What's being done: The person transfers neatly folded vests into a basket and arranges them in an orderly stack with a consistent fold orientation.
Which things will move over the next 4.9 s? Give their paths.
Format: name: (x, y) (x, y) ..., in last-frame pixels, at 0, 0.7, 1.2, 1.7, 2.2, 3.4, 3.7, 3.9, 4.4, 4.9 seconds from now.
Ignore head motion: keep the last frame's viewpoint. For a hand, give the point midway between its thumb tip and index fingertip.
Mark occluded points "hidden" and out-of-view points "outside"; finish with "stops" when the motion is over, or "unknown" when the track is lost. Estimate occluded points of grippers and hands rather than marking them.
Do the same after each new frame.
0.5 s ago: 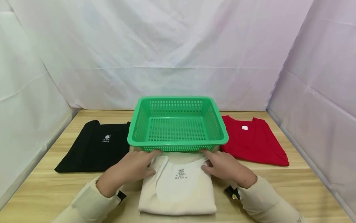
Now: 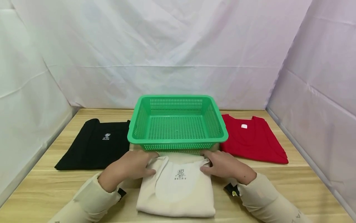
folded cream vest: (176, 185) (176, 189) (176, 192) (176, 192) (177, 194) (177, 196) (177, 195) (177, 189) (181, 170) (185, 153)
left hand: (155, 168) (158, 167) (154, 172) (154, 178) (164, 176) (157, 192) (157, 189) (156, 184) (159, 156) (162, 136)
right hand: (200, 164) (203, 171) (203, 174) (203, 175) (196, 172) (199, 189) (197, 182) (197, 176) (203, 152) (207, 130)

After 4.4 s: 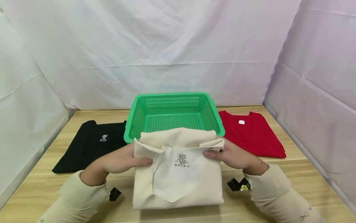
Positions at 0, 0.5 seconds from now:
folded cream vest: (178, 168) (182, 152)
left hand: (156, 155) (158, 135)
right hand: (201, 149) (204, 127)

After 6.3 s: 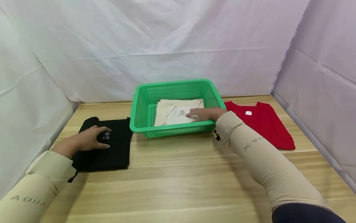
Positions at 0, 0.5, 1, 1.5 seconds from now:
folded black vest: (102, 145) (102, 159) (109, 173) (128, 179)
left hand: (109, 140) (106, 155) (112, 169) (133, 175)

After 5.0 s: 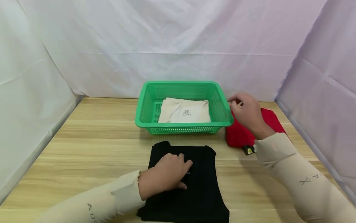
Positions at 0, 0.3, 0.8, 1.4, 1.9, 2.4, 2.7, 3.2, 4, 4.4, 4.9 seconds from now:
left hand: (186, 179) (185, 179) (174, 167) (164, 158) (163, 157) (163, 151) (160, 155) (158, 160) (163, 154) (167, 158) (163, 165)
right hand: (232, 102) (238, 121) (218, 152) (206, 155) (206, 158) (205, 160) (205, 160) (206, 161) (206, 160) (204, 159) (203, 166)

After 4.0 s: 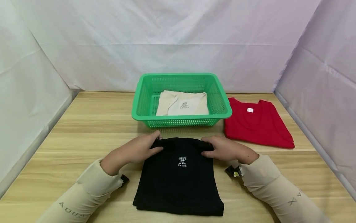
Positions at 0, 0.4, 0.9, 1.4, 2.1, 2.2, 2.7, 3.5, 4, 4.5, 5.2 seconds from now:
left hand: (161, 147) (165, 152) (161, 159) (159, 165) (160, 164) (161, 164) (162, 162) (165, 159) (161, 160) stops
right hand: (204, 153) (202, 152) (201, 159) (201, 159) (198, 156) (197, 156) (199, 162) stops

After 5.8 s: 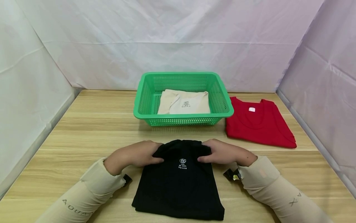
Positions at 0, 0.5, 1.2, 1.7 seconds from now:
folded black vest: (179, 180) (179, 180) (181, 176) (183, 159)
left hand: (164, 160) (163, 157) (165, 162) (171, 148)
right hand: (198, 161) (202, 169) (202, 166) (205, 151)

